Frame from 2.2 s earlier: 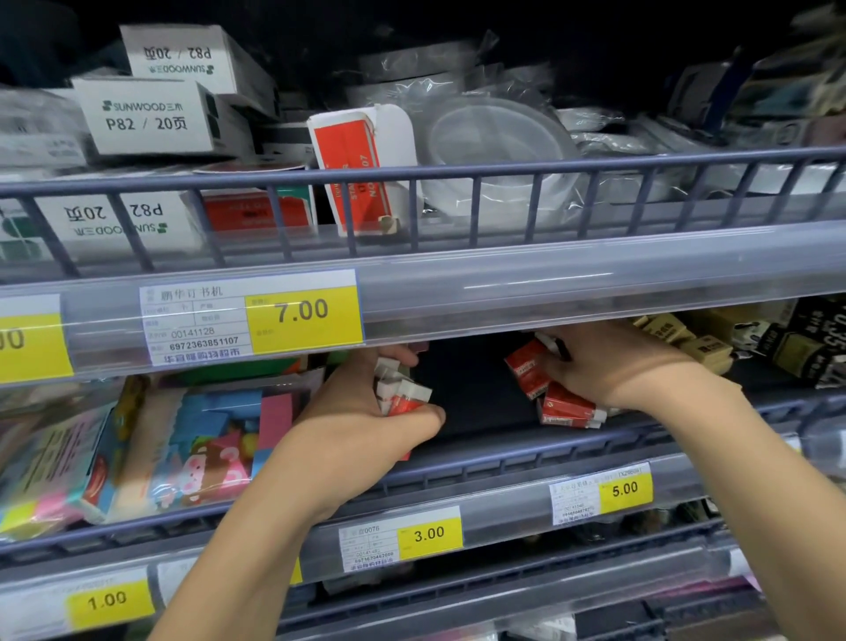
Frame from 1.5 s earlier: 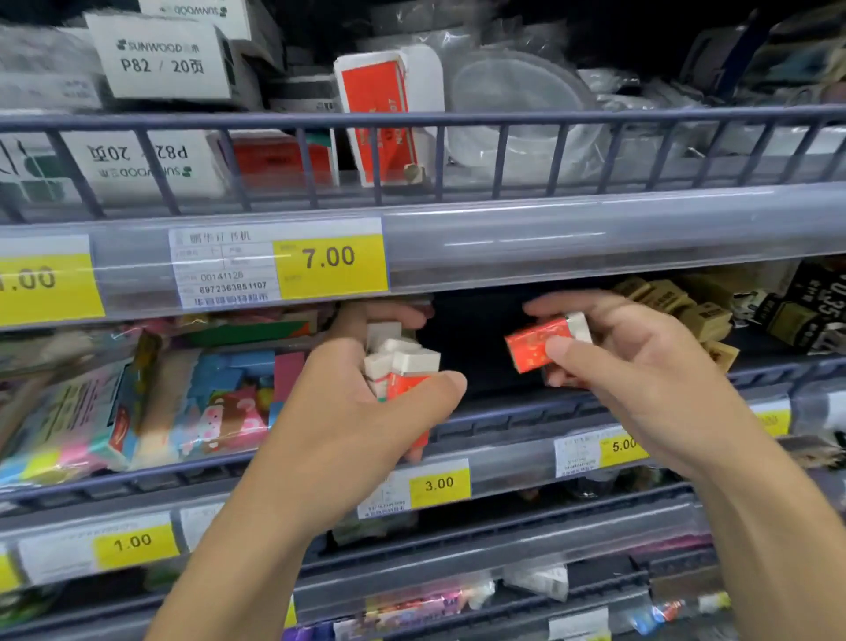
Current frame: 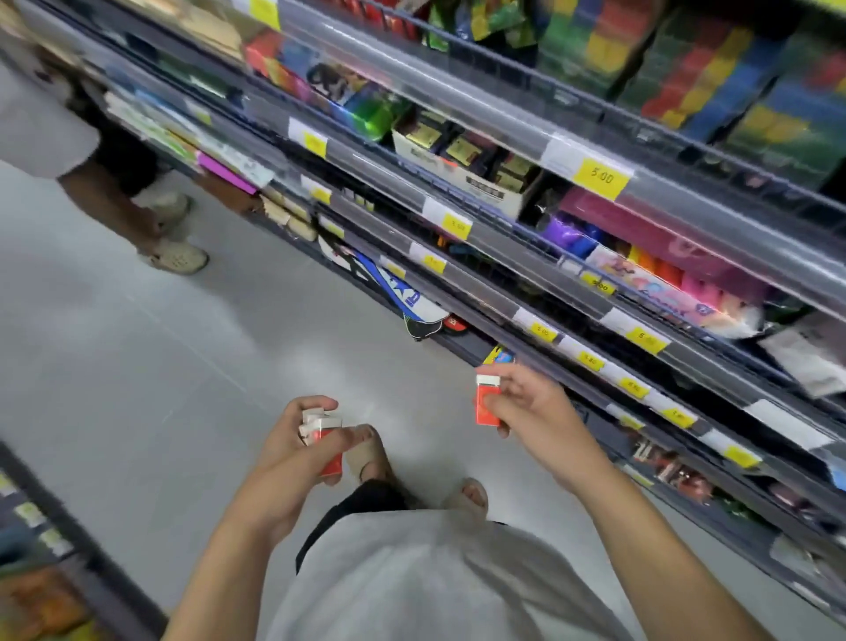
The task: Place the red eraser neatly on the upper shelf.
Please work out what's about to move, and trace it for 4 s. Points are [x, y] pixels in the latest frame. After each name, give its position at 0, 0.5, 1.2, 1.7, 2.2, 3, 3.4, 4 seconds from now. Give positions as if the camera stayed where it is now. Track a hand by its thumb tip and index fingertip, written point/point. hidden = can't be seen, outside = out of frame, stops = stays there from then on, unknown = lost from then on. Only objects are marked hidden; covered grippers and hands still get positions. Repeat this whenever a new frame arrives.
red-sleeved white eraser: [488, 400] [307, 325] [226, 158] [177, 11] outside outside outside hidden
red-sleeved white eraser: [329, 447] [123, 367] [70, 180] outside outside outside outside outside
bunch of teal-and-white erasers: [312, 426] [100, 350] [52, 163] outside outside outside outside outside
left hand: [360, 437]/[342, 406] [137, 351]/[139, 331] [87, 165]/[88, 157] outside outside outside outside outside
right hand: [487, 399]/[474, 379] [303, 324]/[294, 308] [228, 162]/[212, 140] [179, 6]/outside outside outside outside outside

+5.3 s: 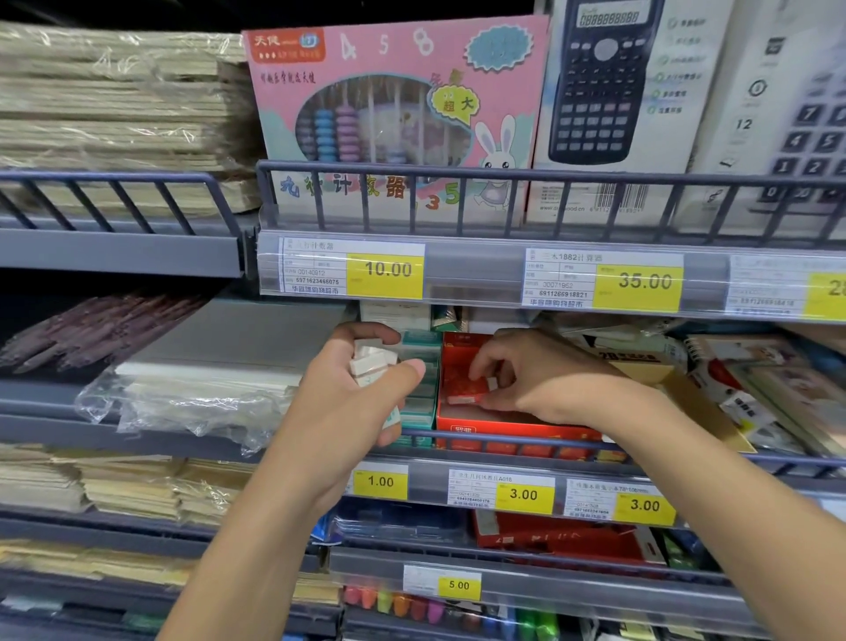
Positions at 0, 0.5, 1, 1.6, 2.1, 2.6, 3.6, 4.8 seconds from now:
bunch of teal-and-white erasers: [374, 374] [396, 377] [414, 389] [381, 390] [267, 368] [264, 362] [279, 371] [258, 368]
teal-and-white eraser: hidden hidden [425, 393] [460, 356] [453, 325] [416, 361] hidden hidden
teal-and-white eraser: hidden hidden hidden hidden hidden hidden [302, 383] [357, 370]
left hand: [418, 360]/[401, 340] [442, 341]/[419, 353] [436, 366]/[420, 355] [403, 360]/[390, 334] [280, 337]/[286, 332] [277, 328]/[288, 342] [299, 332]/[326, 361] [269, 341]/[291, 357]
right hand: [474, 401]/[468, 381] [451, 377]/[446, 357] [423, 419]/[422, 370] [450, 376]/[450, 354] [438, 329]/[437, 329] [396, 363]/[406, 352] [313, 362]/[299, 341] [367, 369]/[369, 363]

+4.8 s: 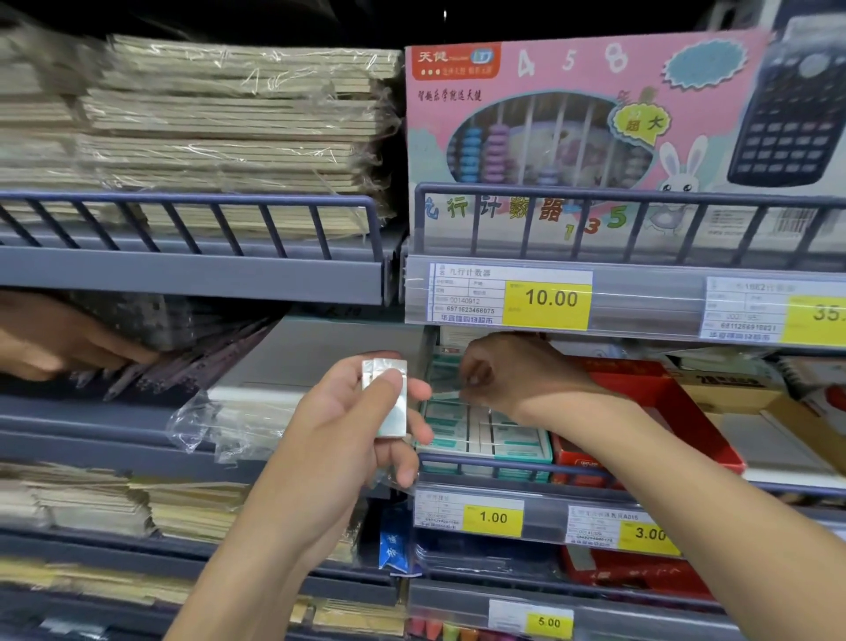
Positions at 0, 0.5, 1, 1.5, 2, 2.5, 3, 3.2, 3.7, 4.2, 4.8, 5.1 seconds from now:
bunch of teal-and-white erasers: [385, 398] [396, 413] [394, 410] [386, 405] [406, 404] [446, 397] [516, 391] [509, 406] [510, 411] hidden hidden hidden
teal-and-white eraser: hidden [417, 395] [465, 358] [446, 405] [451, 420] hidden hidden hidden hidden hidden hidden hidden
left hand: [394, 370]/[418, 387] [413, 368]/[430, 409] [404, 380]/[417, 379] [397, 381]/[404, 386] [416, 387]/[421, 374] [440, 379]/[430, 372] [486, 437]/[477, 414] [500, 464]/[490, 449] [491, 462]/[494, 453] [492, 586]/[510, 570] outside outside
right hand: [459, 392]/[460, 386] [454, 374]/[435, 351] [481, 364]/[477, 355] [461, 397]/[452, 395] [456, 406]/[445, 406] [451, 437]/[440, 379] [527, 385]/[508, 375] [514, 404]/[498, 398] [505, 412]/[491, 390] outside/[623, 639] outside unknown

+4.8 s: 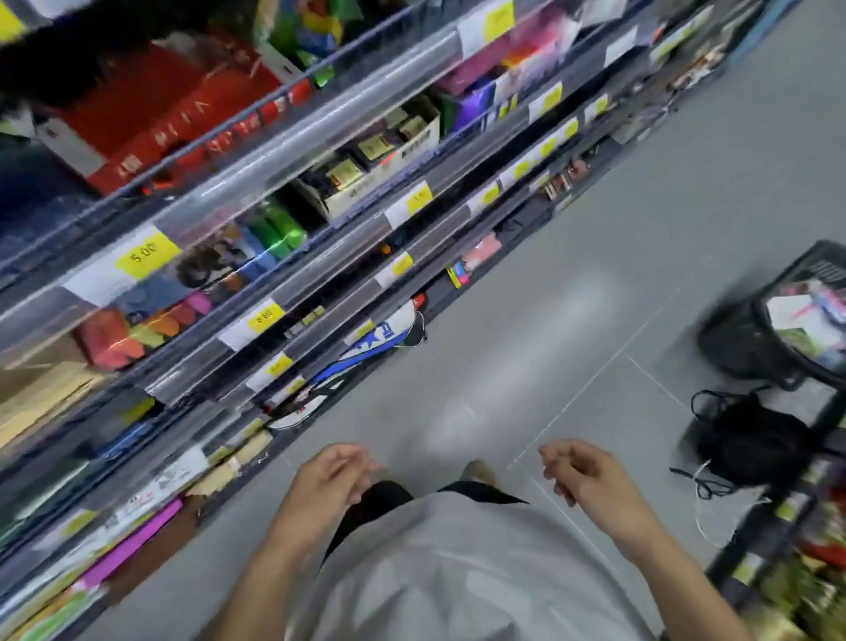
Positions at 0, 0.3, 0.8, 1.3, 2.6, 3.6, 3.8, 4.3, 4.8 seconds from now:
left hand: [362, 457]/[371, 461] [438, 433]/[445, 435] [546, 283]/[551, 287] [639, 143]/[646, 143] outside outside outside outside outside
right hand: [554, 465]/[541, 462] [616, 425]/[607, 421] [709, 310]/[703, 302] [778, 208]/[769, 204] outside outside outside outside outside

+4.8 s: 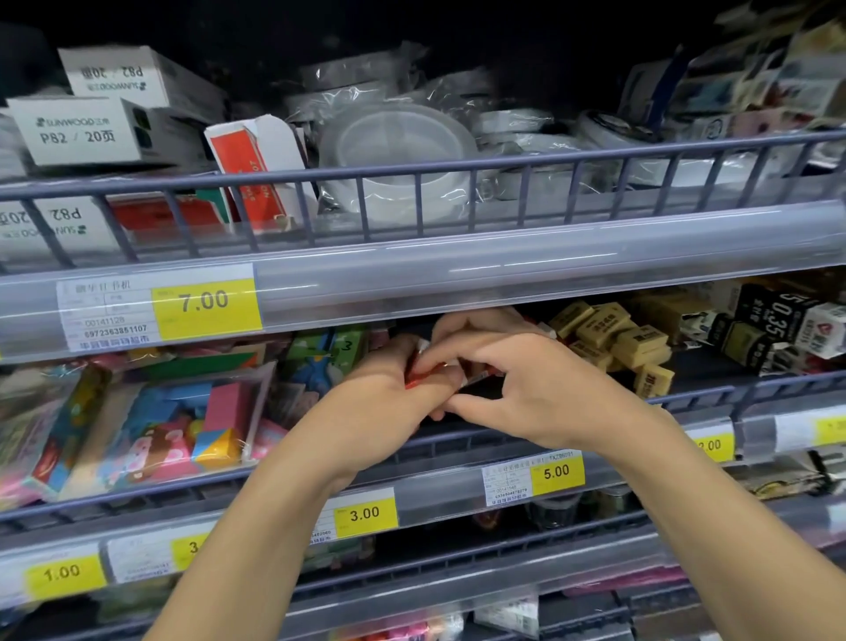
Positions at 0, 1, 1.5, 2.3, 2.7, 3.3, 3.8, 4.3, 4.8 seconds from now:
bunch of red-sleeved erasers: [419, 366] [423, 348] [430, 351] [408, 359] [408, 358] [423, 364] [424, 362] [418, 361] [368, 434]
red-sleeved white eraser: hidden [475, 357] [451, 350] hidden hidden hidden hidden hidden hidden
red-sleeved white eraser: hidden hidden hidden [479, 365] [464, 360] [439, 367] hidden hidden hidden
red-sleeved white eraser: hidden hidden hidden hidden hidden hidden [534, 362] [513, 366] [494, 426]
left hand: [456, 365]/[448, 371] [475, 331]/[455, 343] [466, 371]/[457, 356] [445, 382]/[438, 356] [435, 374]/[426, 338] [452, 387]/[448, 356] [457, 379]/[448, 356] [452, 374]/[441, 353] [419, 448]/[412, 413]
right hand: [443, 394]/[414, 369] [473, 378]/[467, 332] [427, 409]/[431, 318] [489, 367]/[470, 345] [479, 367]/[460, 345] [483, 364]/[474, 338] [520, 363]/[526, 334] [494, 372]/[492, 358] [487, 427]/[486, 385]

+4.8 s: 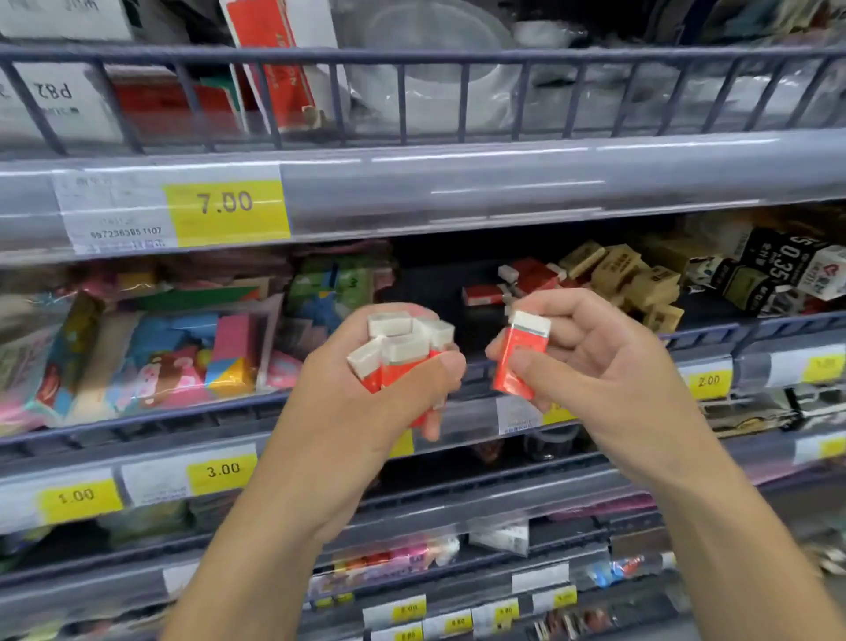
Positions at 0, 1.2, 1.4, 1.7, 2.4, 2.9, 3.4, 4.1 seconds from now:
bunch of red-sleeved erasers: [400, 357] outside outside hidden hidden outside outside outside
red-sleeved white eraser: [521, 354] outside outside outside outside outside outside outside
left hand: [454, 369]/[444, 337] outside outside outside outside outside outside outside
right hand: [514, 355]/[514, 314] outside outside outside outside outside outside outside

